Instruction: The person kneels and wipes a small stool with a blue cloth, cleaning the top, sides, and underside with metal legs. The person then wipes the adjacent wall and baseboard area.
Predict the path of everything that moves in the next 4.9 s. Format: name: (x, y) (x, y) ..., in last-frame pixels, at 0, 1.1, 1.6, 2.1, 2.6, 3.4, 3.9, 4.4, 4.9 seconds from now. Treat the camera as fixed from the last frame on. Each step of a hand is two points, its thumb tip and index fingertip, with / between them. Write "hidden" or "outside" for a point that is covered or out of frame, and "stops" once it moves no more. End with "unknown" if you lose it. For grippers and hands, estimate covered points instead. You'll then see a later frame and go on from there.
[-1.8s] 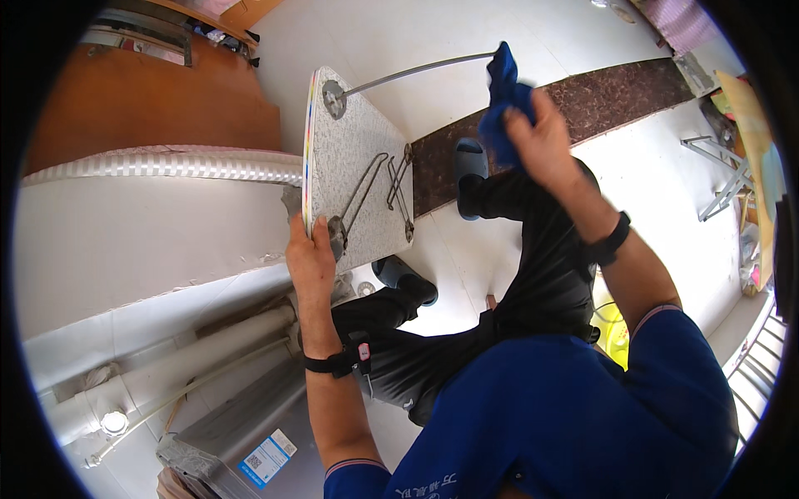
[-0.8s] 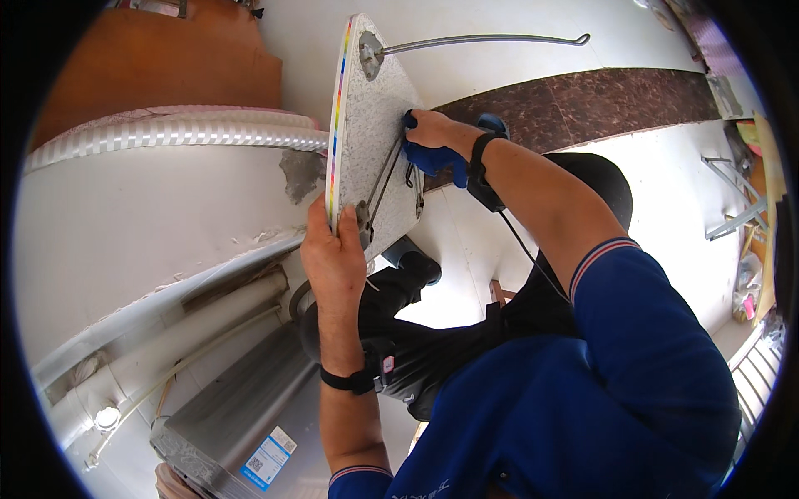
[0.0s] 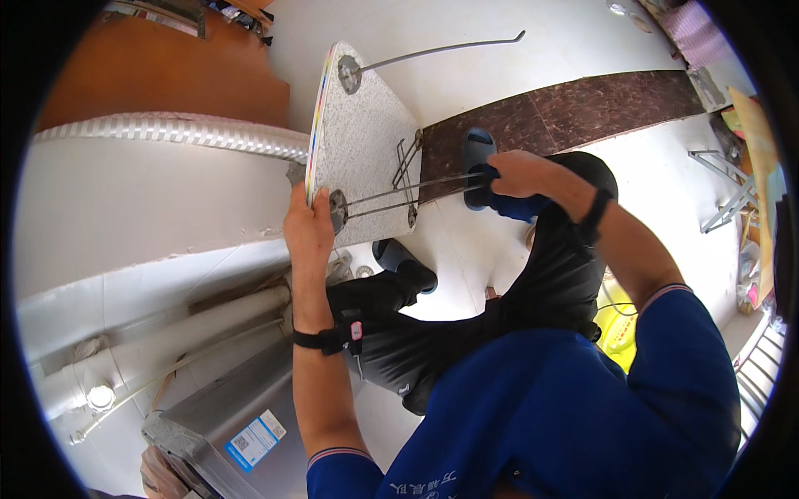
small white speckled folding stool with metal legs: (365, 150) (366, 149) (363, 150) (368, 148) (371, 125) (368, 139) (367, 144) (370, 143) (348, 139)
blue cloth: (509, 200) (514, 287) (529, 223) (462, 184) (333, 174) (395, 179) (433, 157) (435, 213) (408, 121)
right hand: (495, 185)/(499, 173) (488, 277)/(485, 275) (505, 210)/(504, 213) (444, 140)/(436, 142) (333, 174)/(329, 151) (374, 220)/(358, 218) (452, 135)/(432, 136) (424, 188)/(409, 188) (440, 107)/(424, 91)

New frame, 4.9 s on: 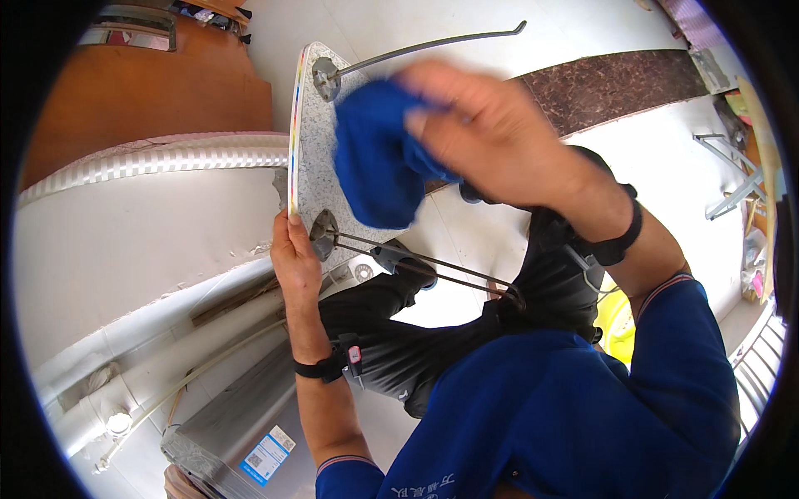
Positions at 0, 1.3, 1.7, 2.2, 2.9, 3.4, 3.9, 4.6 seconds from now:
small white speckled folding stool with metal legs: (327, 152) (349, 149) (350, 147) (346, 155) (360, 155) (360, 157) (357, 157) (357, 145)
blue cloth: (381, 152) (397, 195) (387, 170) (345, 144) (304, 88) (317, 90) (368, 148) (392, 189)
left hand: (294, 214)/(299, 210) (309, 226)/(310, 214) (303, 224)/(305, 212) (299, 221)/(302, 212) (311, 222)/(312, 211) stops
right hand: (419, 131)/(398, 111) (383, 186)/(383, 181) (382, 149)/(386, 147) (343, 161)/(353, 145) (327, 130)/(318, 90) (338, 119)/(336, 92) (359, 104)/(364, 97) (378, 160)/(385, 159)

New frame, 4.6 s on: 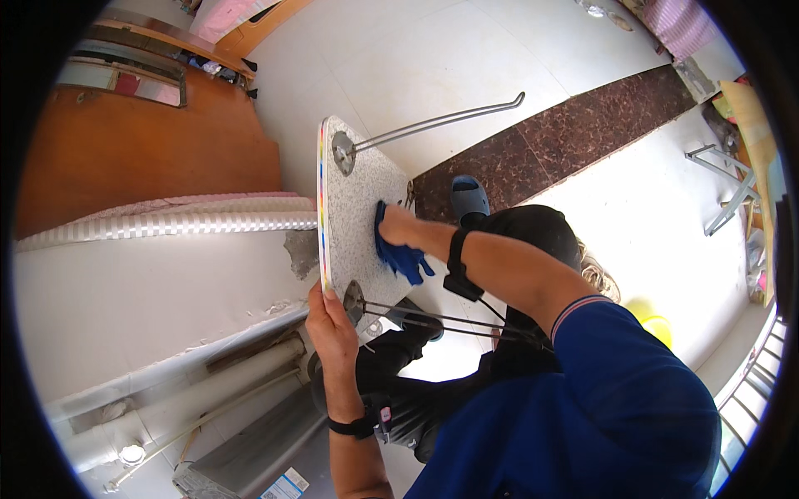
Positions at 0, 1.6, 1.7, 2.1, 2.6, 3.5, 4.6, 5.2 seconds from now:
small white speckled folding stool with metal legs: (362, 218) (361, 216) (361, 223) (361, 222) (357, 220) (368, 214) (353, 232) (349, 237)
blue cloth: (397, 249) (399, 258) (397, 258) (398, 285) (388, 320) (401, 295) (475, 308) (452, 327)
left hand: (327, 289)/(326, 276) (332, 289)/(331, 279) (328, 289)/(327, 277) (327, 289)/(325, 278) (321, 288)/(320, 277) (336, 286)/(335, 275) (300, 278)/(301, 272) (299, 278)/(302, 273)
right hand: (383, 223)/(390, 221) (396, 265)/(397, 248) (387, 249)/(391, 242) (381, 275)/(388, 266) (377, 314)/(373, 311) (381, 293)/(374, 276) (458, 308)/(448, 285) (465, 339)/(463, 314)

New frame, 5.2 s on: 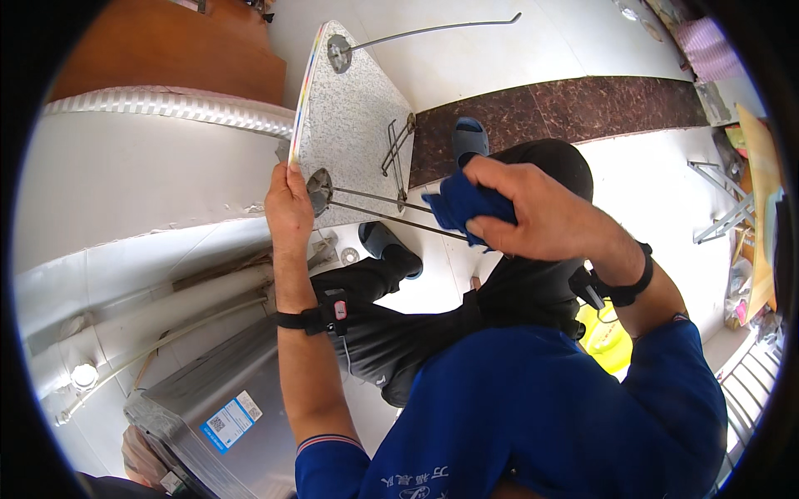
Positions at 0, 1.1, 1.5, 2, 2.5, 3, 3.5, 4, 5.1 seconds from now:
small white speckled folding stool with metal legs: (353, 131) (356, 134) (361, 125) (369, 124) (368, 124) (370, 119) (339, 136) (309, 133) (297, 147)
blue cloth: (464, 206) (429, 179) (395, 179) (507, 53) (446, 172) (440, 198) (468, 216) stops
left hand: (293, 163)/(296, 163) (302, 166)/(303, 163) (312, 168)/(311, 163) (327, 169)/(318, 165) (332, 169)/(321, 163) (338, 170)/(325, 157) (283, 159)/(278, 155) (259, 152)/(254, 150) (246, 178)/(229, 178)
right hand: (477, 221)/(477, 195) (413, 148)/(429, 152) (375, 153)/(390, 145) (475, 19)/(498, 28) (411, 137)/(427, 136) (412, 168)/(418, 176) (446, 187)/(446, 195) (447, 191)/(448, 200) (451, 196)/(454, 200)

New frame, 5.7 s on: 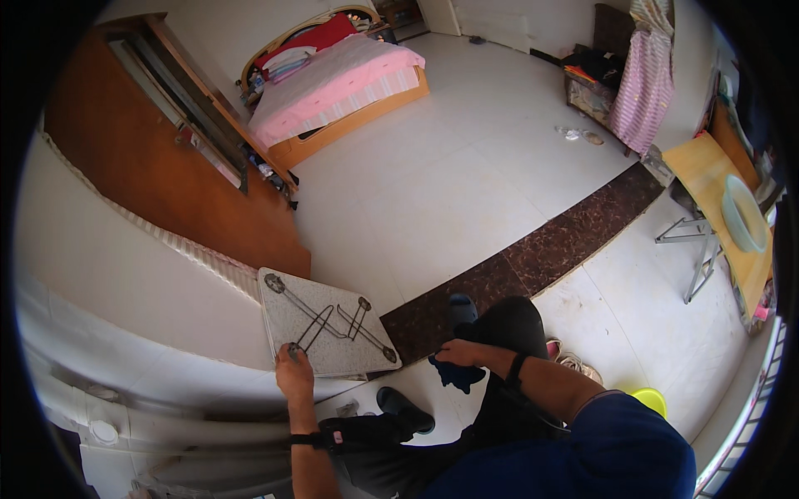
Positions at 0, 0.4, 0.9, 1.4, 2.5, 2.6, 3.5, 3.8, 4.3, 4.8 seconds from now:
blue cloth: (458, 372) (436, 365) (393, 395) (208, 404) (143, 394) (143, 396) (141, 404) (143, 406) (194, 415) (146, 404)
left hand: (302, 352)/(288, 345) (399, 372)/(402, 369) (369, 395)/(375, 385) (196, 422)/(196, 407) (131, 392)/(137, 392) (129, 395)/(134, 393) (126, 402)/(136, 405) (131, 406)/(142, 408) (179, 415)/(191, 414) (140, 404)/(148, 405)
right hand: (434, 358)/(439, 354) (434, 345)/(427, 345) (417, 389)/(404, 375) (441, 317)/(426, 313) (416, 328)/(410, 329) (417, 323)/(411, 325) (422, 312)/(416, 313) (415, 315)/(410, 316) stops

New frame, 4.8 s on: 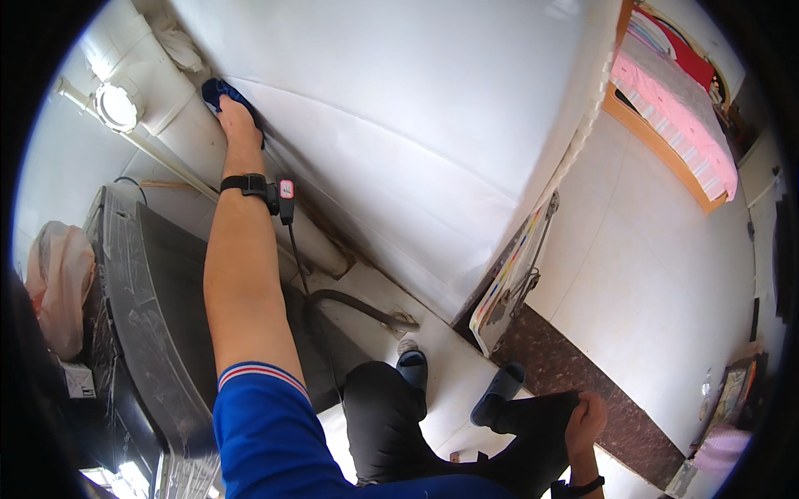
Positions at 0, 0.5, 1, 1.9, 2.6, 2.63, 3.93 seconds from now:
blue cloth: (232, 101) (296, 173) (246, 92) (334, 171) (367, 178) (375, 194) (407, 240)
left hand: (224, 96)/(233, 103) (279, 156)/(294, 159) (238, 96)/(253, 100) (328, 169)/(325, 163) (359, 175)/(343, 159) (369, 193)/(355, 179) (401, 243)/(388, 228)

